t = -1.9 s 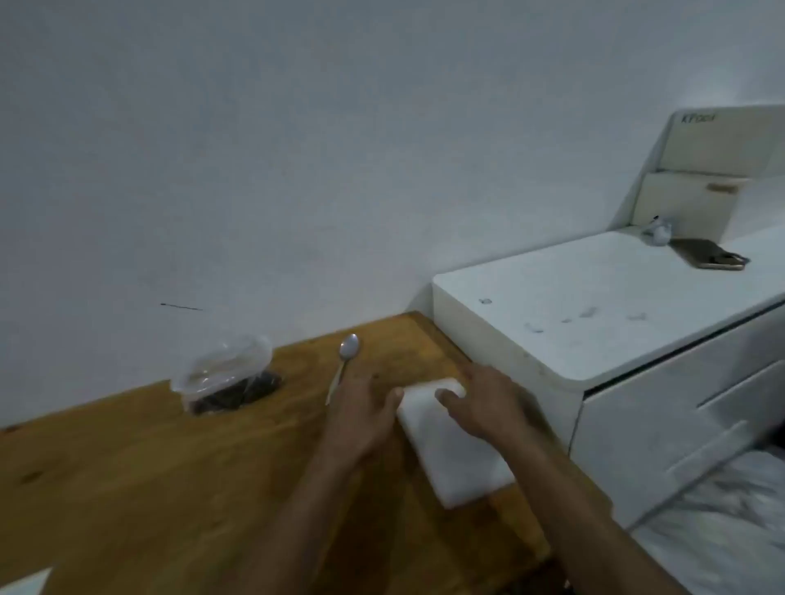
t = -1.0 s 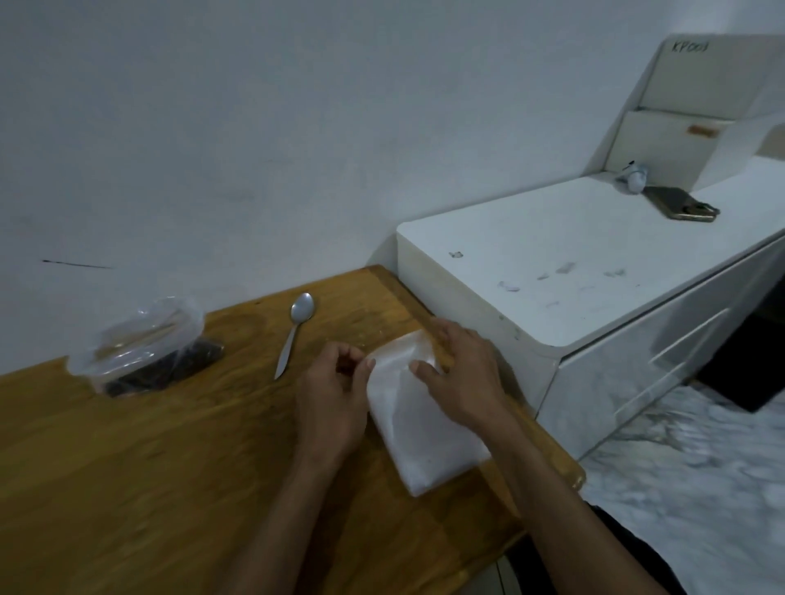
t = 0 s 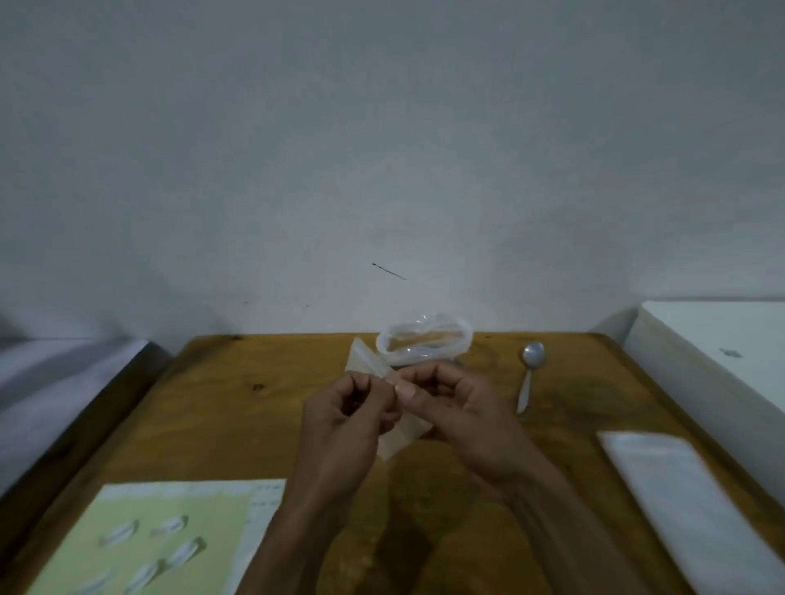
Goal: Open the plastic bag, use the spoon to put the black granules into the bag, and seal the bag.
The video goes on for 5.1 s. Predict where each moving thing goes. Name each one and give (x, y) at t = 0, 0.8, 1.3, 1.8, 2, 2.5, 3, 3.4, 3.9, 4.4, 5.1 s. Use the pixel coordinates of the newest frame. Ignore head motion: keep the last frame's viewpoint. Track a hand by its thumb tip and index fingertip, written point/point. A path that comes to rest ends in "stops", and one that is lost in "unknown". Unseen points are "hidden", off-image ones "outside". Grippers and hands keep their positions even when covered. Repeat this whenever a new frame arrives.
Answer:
clear zip plastic bag: (388, 400) (449, 396) (446, 410) (433, 420) (430, 426) (413, 391) (425, 380) (397, 374) (413, 404) (413, 408) (397, 395)
metal spoon: (529, 372) (529, 372) (529, 372) (529, 372) (529, 372) (531, 366) (530, 356) (457, 319) (461, 372) (461, 366) (471, 349)
left hand: (393, 377)/(404, 398) (439, 380)/(451, 405) (432, 414)/(417, 441) (473, 472)/(437, 369) (472, 475)/(445, 366) (446, 415)/(407, 338) (463, 404)/(426, 334) (439, 391)/(388, 325) (448, 434)/(416, 350) (450, 442)/(414, 350) (436, 413)/(392, 348)
right hand: (403, 388)/(393, 382) (460, 385)/(459, 391) (456, 405)/(463, 385) (452, 410)/(446, 402) (444, 412)/(430, 388) (531, 371)/(529, 381) (532, 372)/(542, 368) (485, 316)/(478, 322) (487, 359)/(485, 367) (471, 359)/(460, 371) (509, 333)/(494, 343)

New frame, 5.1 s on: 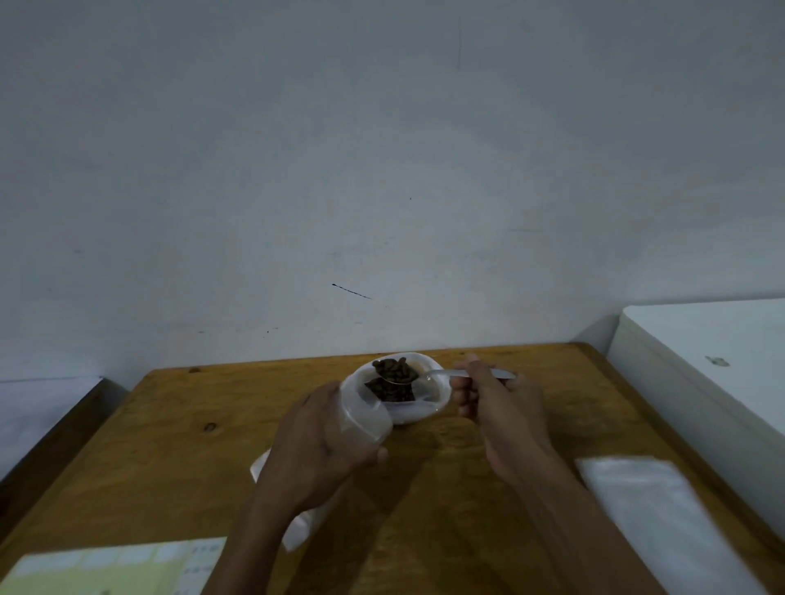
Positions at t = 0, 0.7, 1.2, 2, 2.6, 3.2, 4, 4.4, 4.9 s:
clear zip plastic bag: (346, 436) (344, 431) (349, 430) (357, 442) (342, 440) (317, 441) (346, 428) (323, 439) (350, 445)
metal spoon: (435, 373) (424, 393) (436, 394) (455, 383) (433, 390) (418, 394) (405, 377) (417, 394) hidden
left hand: (389, 453)/(345, 379) (386, 447)/(340, 377) (392, 450)/(341, 379) (402, 453)/(349, 367) (391, 444)/(328, 365) (343, 403)/(324, 375) (391, 431)/(336, 366) (377, 419)/(314, 360) (391, 426)/(328, 368)
right hand: (469, 357)/(455, 369) (432, 384)/(418, 394) (461, 383)/(442, 391) (483, 373)/(464, 394) (423, 374)/(432, 364) (442, 392)/(437, 396) (439, 365)/(436, 376) (444, 393)/(443, 397) (376, 392)/(373, 398)

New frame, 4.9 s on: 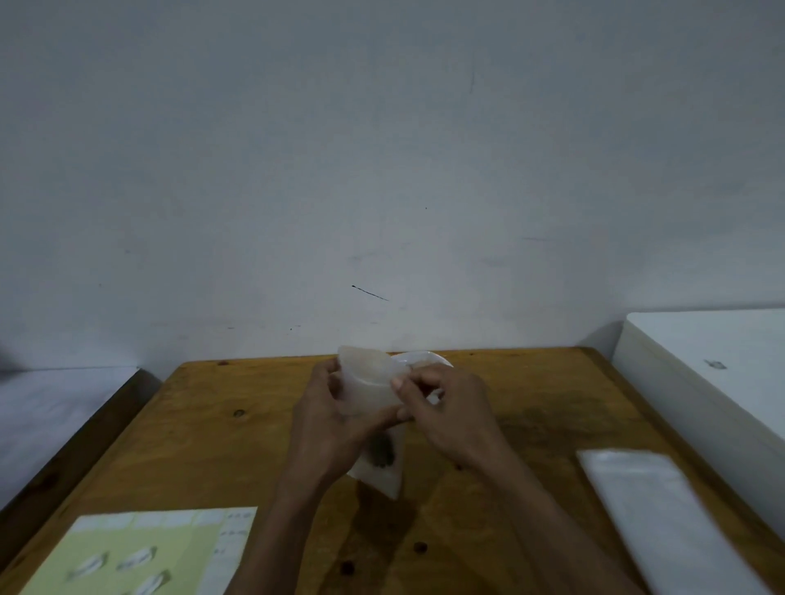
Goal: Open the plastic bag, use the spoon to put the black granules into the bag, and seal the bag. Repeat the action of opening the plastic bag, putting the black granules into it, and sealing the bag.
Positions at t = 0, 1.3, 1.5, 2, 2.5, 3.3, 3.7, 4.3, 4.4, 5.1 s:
clear zip plastic bag: (374, 417) outside outside outside outside (313, 576) stops
clear zip plastic bag: hidden hidden hidden hidden hidden (663, 540) (666, 528) (491, 478) (435, 483) (360, 426)
left hand: (407, 407)/(351, 357) (253, 505)/(263, 522) (234, 534)/(234, 559) (308, 487)/(291, 517) (285, 509)/(263, 490) (607, 466)/(582, 482) (623, 466)/(594, 450) (478, 389)/(478, 417) (433, 395)/(428, 416) (358, 385)/(366, 394)
right hand: (395, 378)/(392, 384) (307, 501)/(302, 512) (287, 545)/(272, 559) (353, 495)/(352, 508) (324, 522)/(339, 512) (639, 470)/(672, 454) (661, 467)/(693, 443) (549, 395)/(531, 404) (481, 409)/(469, 412) (375, 401)/(362, 389)

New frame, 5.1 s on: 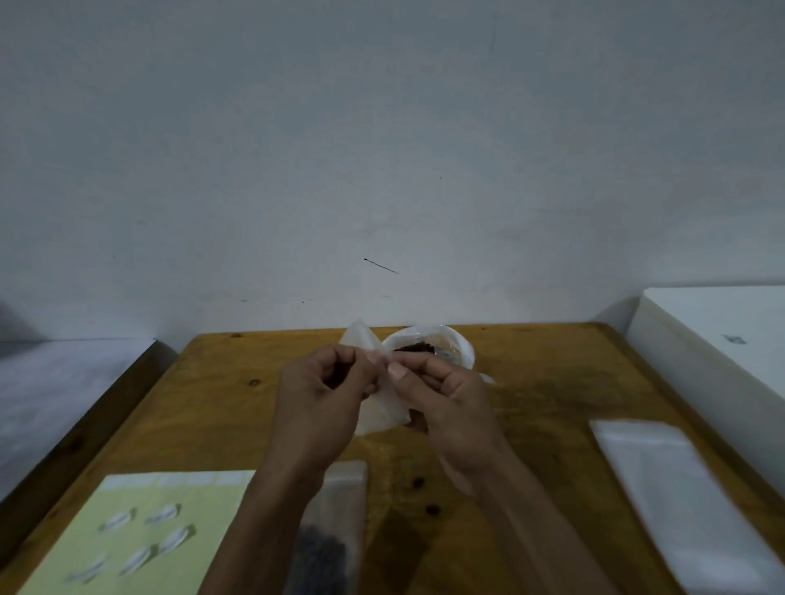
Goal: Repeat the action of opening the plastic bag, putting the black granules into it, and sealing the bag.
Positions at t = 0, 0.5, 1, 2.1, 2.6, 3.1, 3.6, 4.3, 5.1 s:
clear zip plastic bag: (378, 390) (386, 373) (381, 371) (374, 396) (370, 396) (369, 397) (391, 397) (391, 394) (392, 402)
metal spoon: (486, 378) (486, 378) (486, 378) (486, 378) (467, 372) (450, 367) (454, 351) (451, 357) (462, 377)
left hand: (374, 352)/(382, 361) (399, 368)/(382, 397) (388, 357)/(376, 390) (375, 386)/(346, 397) (399, 435)/(380, 354) (404, 423)/(373, 350) (426, 414)/(392, 348) (428, 417)/(391, 349) (432, 419)/(390, 354)
right hand: (392, 367)/(379, 355) (403, 370)/(396, 377) (394, 366)/(387, 368) (399, 389)/(368, 365) (412, 388)/(385, 370) (470, 371)/(469, 371) (463, 359)/(462, 354) (458, 388)/(451, 368) (492, 369)/(472, 379)

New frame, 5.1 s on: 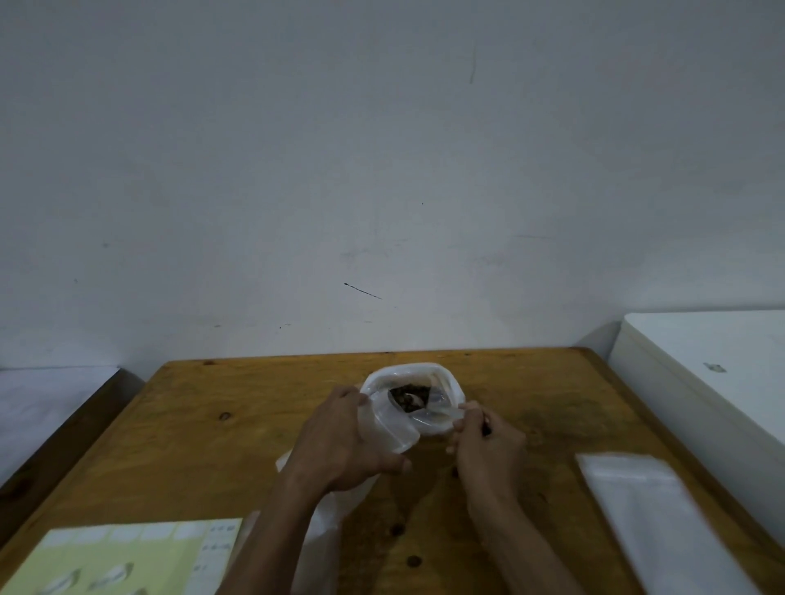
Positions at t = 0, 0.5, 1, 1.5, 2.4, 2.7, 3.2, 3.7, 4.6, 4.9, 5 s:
clear zip plastic bag: (370, 442) (368, 435) (368, 434) (369, 434) (365, 429) (366, 429) (359, 427) (356, 425) (356, 420) (335, 463) (333, 468)
metal spoon: (444, 412) (453, 386) (445, 393) (451, 398) (444, 393) (429, 408) (457, 377) (449, 362) hidden hidden hidden
left hand: (413, 459)/(369, 387) (410, 447)/(363, 383) (413, 443)/(364, 382) (412, 444)/(364, 382) (408, 435)/(358, 374) (409, 435)/(359, 373) (399, 436)/(347, 371) (396, 431)/(341, 370) (367, 410)/(327, 370) (294, 393)/(304, 397) (307, 398)/(310, 411)
right hand: (475, 402)/(455, 414) (500, 370)/(482, 384) (460, 395)/(452, 398) (490, 390)/(473, 398) (461, 389)/(451, 393) (453, 399)/(441, 403) (508, 363)/(492, 377) (498, 355)/(479, 352) (381, 367)/(380, 367) (361, 388)/(367, 370) (354, 409)/(359, 398)

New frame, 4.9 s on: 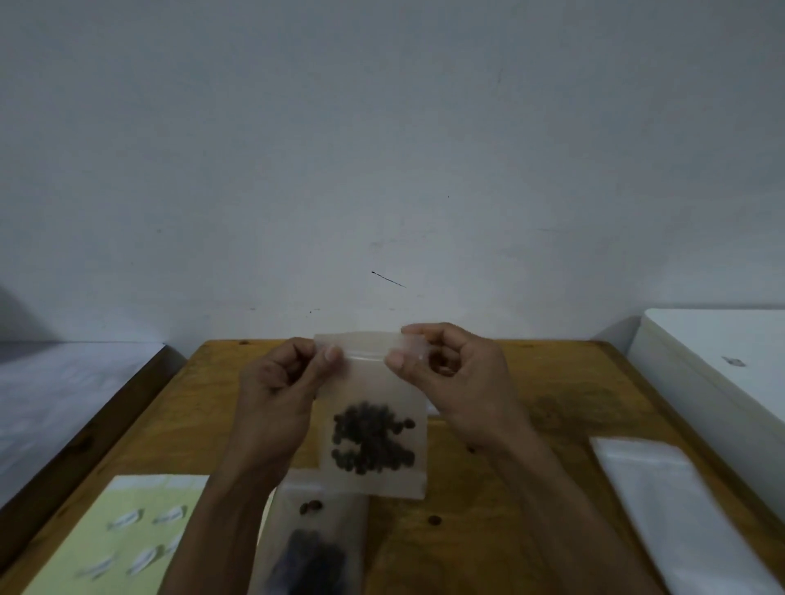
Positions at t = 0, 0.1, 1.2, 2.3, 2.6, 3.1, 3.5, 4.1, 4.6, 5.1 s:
clear zip plastic bag: (373, 415) (372, 418) (396, 575) (421, 548) stops
clear zip plastic bag: hidden hidden hidden hidden (676, 525) (681, 515) (600, 475) (395, 393) (383, 393) (393, 376)
left hand: (336, 357)/(344, 361) (350, 359)/(350, 373) (374, 484)/(364, 466) (491, 443)/(476, 414) (616, 463)/(597, 470) (640, 452)/(609, 429) (570, 389)/(578, 409) (397, 342)/(398, 372) (369, 357)/(382, 378) (392, 371)/(392, 408)
right hand: (395, 355)/(399, 341) (388, 373)/(392, 366) (408, 476)/(399, 483) (539, 433)/(549, 416) (658, 463)/(697, 450) (693, 448)/(721, 427) (629, 401)/(627, 389) (404, 378)/(394, 366) (390, 377)/(380, 372) (419, 372)/(416, 379)

